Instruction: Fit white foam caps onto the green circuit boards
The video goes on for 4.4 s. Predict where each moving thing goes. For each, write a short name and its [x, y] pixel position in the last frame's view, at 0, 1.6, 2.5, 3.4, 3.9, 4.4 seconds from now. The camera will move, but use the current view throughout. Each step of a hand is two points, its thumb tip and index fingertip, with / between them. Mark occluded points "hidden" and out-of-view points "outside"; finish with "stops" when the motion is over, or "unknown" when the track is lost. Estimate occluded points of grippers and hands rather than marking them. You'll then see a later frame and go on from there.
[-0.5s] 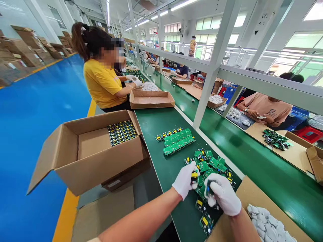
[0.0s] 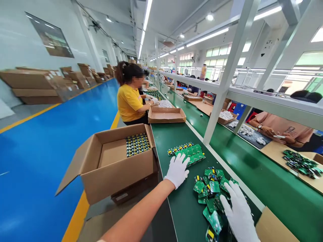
green circuit board strip: [192, 160] [209, 196] [209, 200] [202, 188] hidden hidden
left hand: [188, 171]/[190, 160] [203, 197]/[199, 190] [208, 196]/[208, 192] [202, 178]/[207, 180] [208, 191]/[209, 176] [181, 166]/[181, 159]
right hand: [221, 196]/[223, 183] [219, 183]/[221, 189] unknown

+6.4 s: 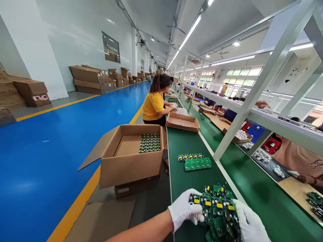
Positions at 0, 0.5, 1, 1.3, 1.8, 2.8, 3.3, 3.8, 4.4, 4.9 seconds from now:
green circuit board strip: [213, 204] [218, 209] [223, 225] [218, 219] hidden hidden hidden hidden hidden hidden
green circuit board strip: [198, 166] [198, 166] [198, 166] [198, 166] [198, 166] [224, 194] [227, 235] [221, 220] [214, 214] [220, 214]
left hand: [205, 210]/[200, 197] [210, 200]/[206, 204] [219, 206]/[219, 217] [218, 201]/[218, 210] [218, 211]/[219, 201] [208, 198]/[209, 193] [207, 214]/[207, 226] [207, 214]/[202, 203] [213, 210]/[208, 204] [228, 221]/[219, 224]
right hand: [237, 206]/[234, 203] [239, 205]/[236, 212] [235, 208]/[229, 220] [223, 213]/[225, 223] [236, 221]/[235, 212] [248, 223]/[250, 207] unknown

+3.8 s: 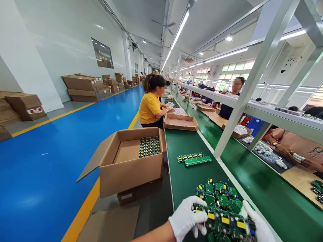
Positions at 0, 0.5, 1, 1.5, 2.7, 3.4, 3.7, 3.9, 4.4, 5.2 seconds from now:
green circuit board strip: [225, 220] [216, 214] [222, 214] [213, 219] hidden hidden hidden hidden hidden hidden
green circuit board strip: [198, 161] [198, 161] [198, 161] [198, 161] [200, 161] [223, 209] [225, 229] [221, 226] [215, 209] [215, 215]
left hand: [209, 215]/[204, 204] [215, 211]/[210, 204] [231, 222]/[222, 225] [224, 196]/[221, 198] [194, 166]/[195, 159] [201, 193]/[206, 189] [211, 233]/[209, 211] [210, 226]/[206, 217] [208, 209]/[204, 203] [219, 222]/[215, 209]
right hand: [244, 207]/[241, 213] [228, 195]/[233, 214] [228, 198]/[236, 217] [245, 197]/[235, 201] [234, 221]/[239, 203] [250, 213]/[251, 201] [247, 208]/[249, 226] [245, 204]/[243, 219] [230, 195]/[229, 198] [221, 200]/[226, 215]

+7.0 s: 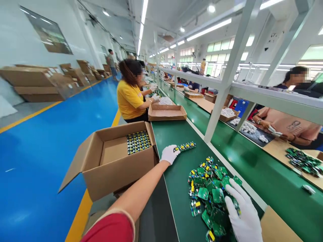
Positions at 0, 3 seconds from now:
green circuit board strip with yellow components: [184, 147] [218, 183]
left hand: [181, 149]/[179, 147] [199, 167]/[202, 168]

